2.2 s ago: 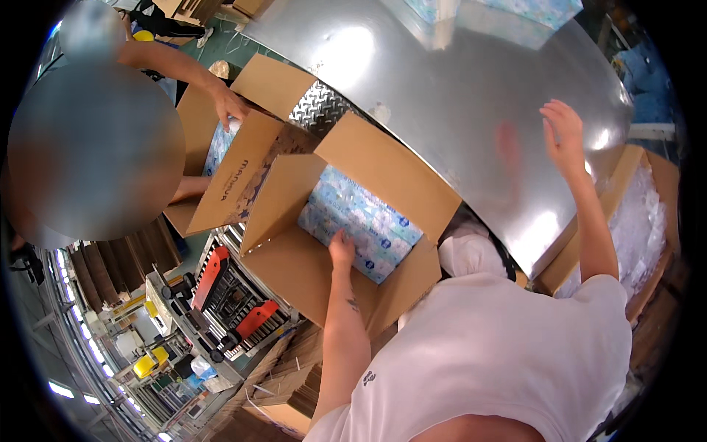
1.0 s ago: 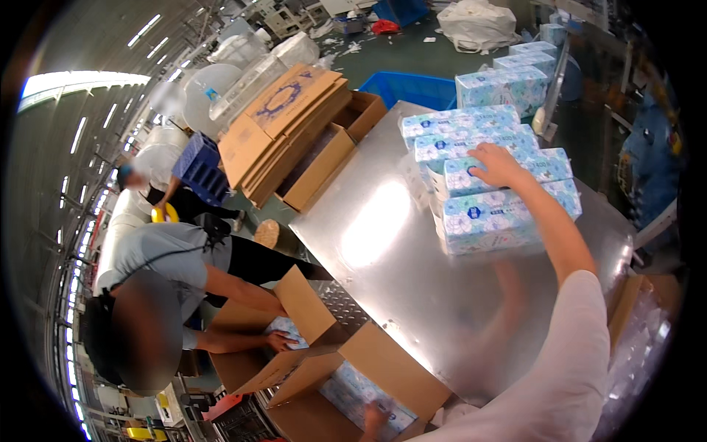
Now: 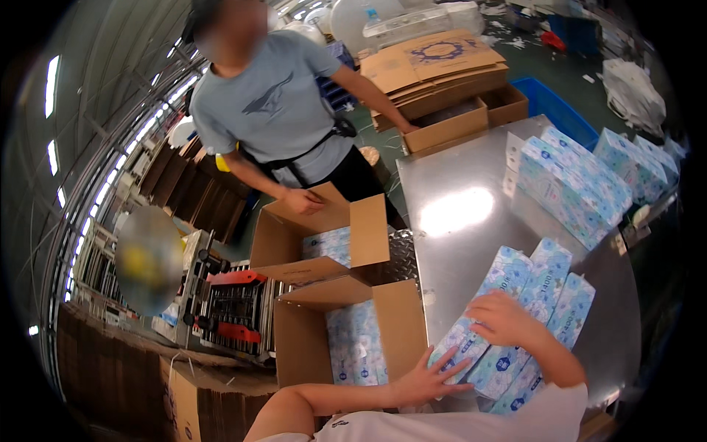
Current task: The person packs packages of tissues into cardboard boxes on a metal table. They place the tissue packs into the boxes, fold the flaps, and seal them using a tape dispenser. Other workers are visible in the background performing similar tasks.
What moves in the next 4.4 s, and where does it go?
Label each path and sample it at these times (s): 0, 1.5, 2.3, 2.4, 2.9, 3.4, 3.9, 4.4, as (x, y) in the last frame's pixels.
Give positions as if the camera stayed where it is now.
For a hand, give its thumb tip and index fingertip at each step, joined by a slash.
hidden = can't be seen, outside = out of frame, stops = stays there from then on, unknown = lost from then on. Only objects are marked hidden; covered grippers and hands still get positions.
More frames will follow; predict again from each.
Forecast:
brown cardboard box: (348, 340) (348, 340) (348, 340) (348, 340) (357, 348) (356, 347) (317, 352) (320, 362)
bunch of three blue tissue packs: (517, 326) (279, 345) (311, 350) (320, 348) (276, 353) (276, 353) (276, 353) hidden
left hand: (443, 388)/(474, 381) (293, 364)/(273, 337) (352, 331)/(338, 317) (356, 322)/(345, 306) (345, 368)/(341, 359) (351, 297)/(346, 290) (287, 340)/(290, 345) (302, 341)/(305, 343)
right hand: (475, 328)/(473, 318) (396, 343)/(397, 335) (355, 339)/(355, 319) (356, 326)/(358, 308) (354, 345)/(357, 327) (372, 354)/(375, 342) (395, 320)/(383, 317) (406, 383)/(420, 378)

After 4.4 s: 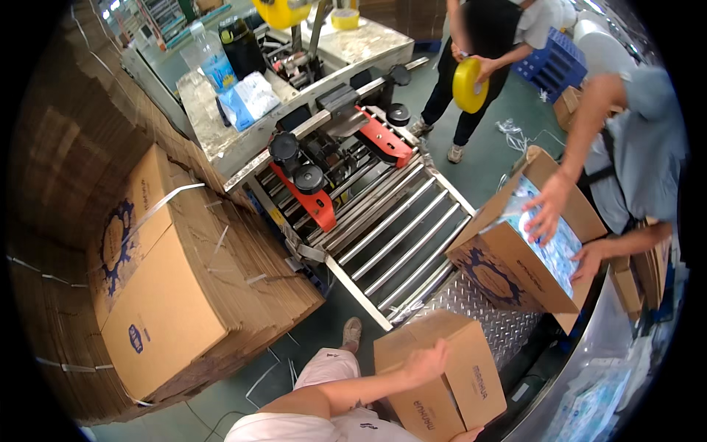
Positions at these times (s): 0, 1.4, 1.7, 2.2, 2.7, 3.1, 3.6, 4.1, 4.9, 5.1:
brown cardboard box: (437, 378) (374, 154) (351, 154) (351, 154) (351, 154) hidden hidden hidden hidden hidden
brown cardboard box: hidden hidden hidden (122, 304) hidden (514, 408) (504, 383) (489, 375) (484, 384) (475, 372)
left hand: (448, 350)/(441, 345) (374, 197)/(383, 170) (233, 335)/(232, 294) (166, 335)/(146, 311) unknown
right hand: (469, 426)/(472, 425) (413, 190)/(416, 196) (395, 317)/(397, 320) (436, 348)/(436, 348) outside (543, 436)/(552, 437) outside (491, 420)/(494, 414) (498, 429)/(521, 415) (550, 430)/(548, 417)

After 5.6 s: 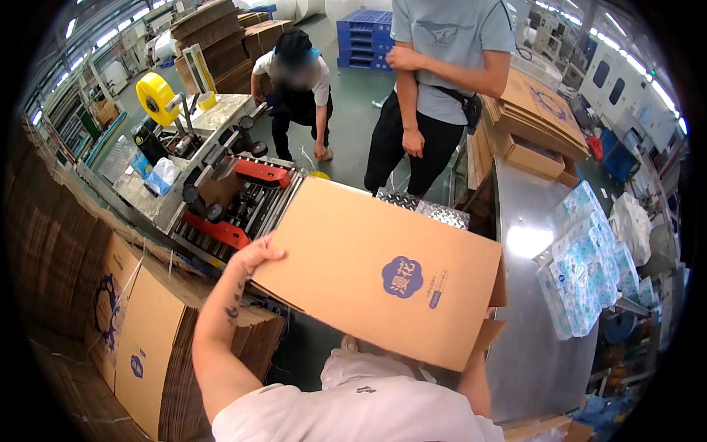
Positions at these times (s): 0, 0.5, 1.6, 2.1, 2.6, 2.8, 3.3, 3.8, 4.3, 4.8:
brown cardboard box: (381, 276) (400, 293) (411, 298) (398, 284) (437, 293) stops
bunch of three blue tissue packs: (580, 282) (580, 282) (597, 265) (587, 264) (581, 268) (571, 289) (545, 338) (556, 322) (559, 298) (442, 281)
left hand: (285, 255)/(292, 237) (382, 326)/(389, 298) (383, 293)/(383, 278) (368, 299)/(362, 284) (488, 280)/(498, 259) (508, 298)/(524, 280) (534, 321)/(534, 285) (536, 303)/(525, 292) (530, 305)/(530, 267) (400, 312)/(389, 279)
right hand: (500, 312)/(480, 300) (440, 302)/(463, 275) (568, 260)/(571, 257) (596, 237)/(600, 241) (588, 237)/(584, 242) (560, 252)/(557, 256) (552, 388)/(550, 389) (575, 344)/(567, 338) (561, 318)/(553, 308) (479, 298)/(475, 290)

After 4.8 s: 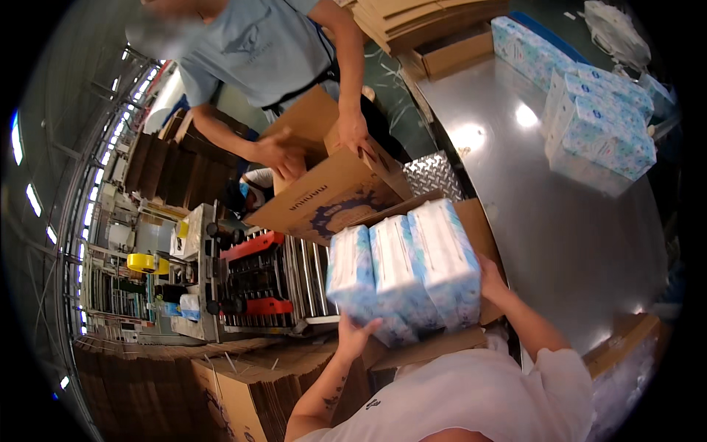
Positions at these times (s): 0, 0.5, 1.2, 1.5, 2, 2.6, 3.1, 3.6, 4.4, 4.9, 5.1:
bunch of three blue tissue packs: (404, 274) (404, 271) (422, 278) (421, 276) (430, 275) stops
bunch of three blue tissue packs: (599, 122) (599, 122) (599, 122) (599, 122) (599, 122) (599, 122) (599, 122) (602, 132) (587, 208) (574, 237) (572, 240)
small clear plastic packet: hidden hidden hidden hidden (585, 414) (559, 320) hidden hidden hidden hidden hidden
left hand: (380, 322)/(359, 295) (398, 267)/(389, 257) (432, 248)/(418, 233) (450, 310)/(443, 284) (471, 256)/(461, 251) (477, 248)/(475, 238) (399, 295)/(396, 289) (439, 331)/(433, 322) (549, 297)/(576, 261) (545, 216)/(535, 205) (545, 242)/(524, 205)
right hand: (468, 260)/(464, 249) (405, 271)/(402, 251) (607, 357)/(621, 349) (558, 397)/(576, 400) (569, 413)/(570, 417) (553, 333)/(559, 325) (478, 251)/(480, 229) (594, 91)/(599, 85) (536, 189)/(541, 192) (612, 226)/(599, 220) (611, 212)/(599, 206)

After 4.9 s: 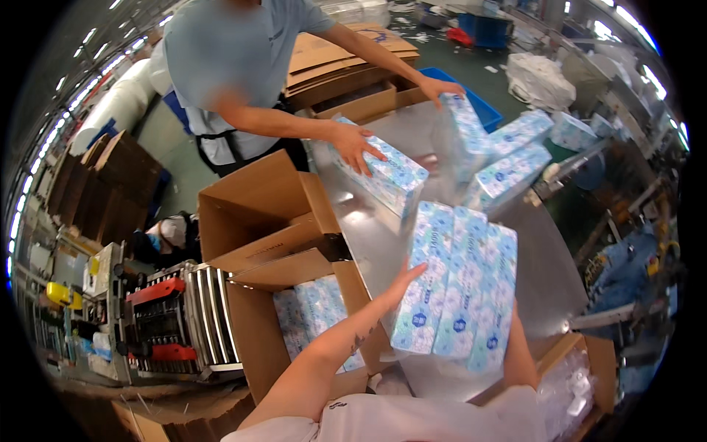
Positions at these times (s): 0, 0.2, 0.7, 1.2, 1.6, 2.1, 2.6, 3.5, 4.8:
brown cardboard box: (304, 329) (304, 329) (304, 329) (304, 329) (304, 329) (288, 340) (298, 337) (282, 354) (183, 348)
bunch of three blue tissue packs: (456, 285) (451, 289) (303, 318) (292, 330) (310, 330) (292, 341) stops
left hand: (418, 270)/(412, 259) (413, 296)/(395, 262) (260, 387)/(260, 365) (276, 305)/(268, 293) (286, 293)/(274, 283) (315, 421)/(334, 396) (263, 306)/(259, 302) (242, 360)/(240, 361) (183, 434)/(165, 424)
right hand: (497, 271)/(482, 268) (493, 259)/(479, 255) (366, 307)/(354, 308) (288, 310)/(294, 285) (304, 301)/(302, 280) (288, 272)/(282, 251) (324, 331)/(318, 312) (352, 310)/(342, 310) (205, 333)/(217, 323)

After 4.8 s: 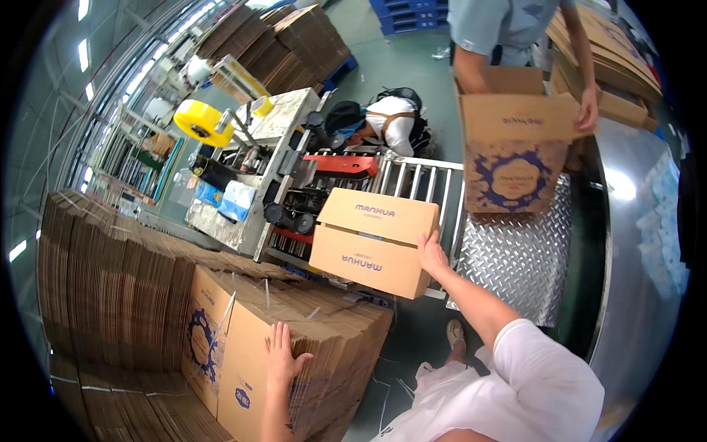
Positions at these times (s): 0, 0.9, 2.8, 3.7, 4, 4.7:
brown cardboard box: (373, 243) hidden (530, 290) stops
brown cardboard box: (229, 354) (492, 162) (556, 317) (618, 328) (555, 325) (528, 298)
right hand: (423, 238)/(437, 232) (624, 347)/(648, 303) (565, 348)/(578, 347) (620, 321)/(622, 304) (612, 336)/(608, 319) (556, 332)/(537, 328)

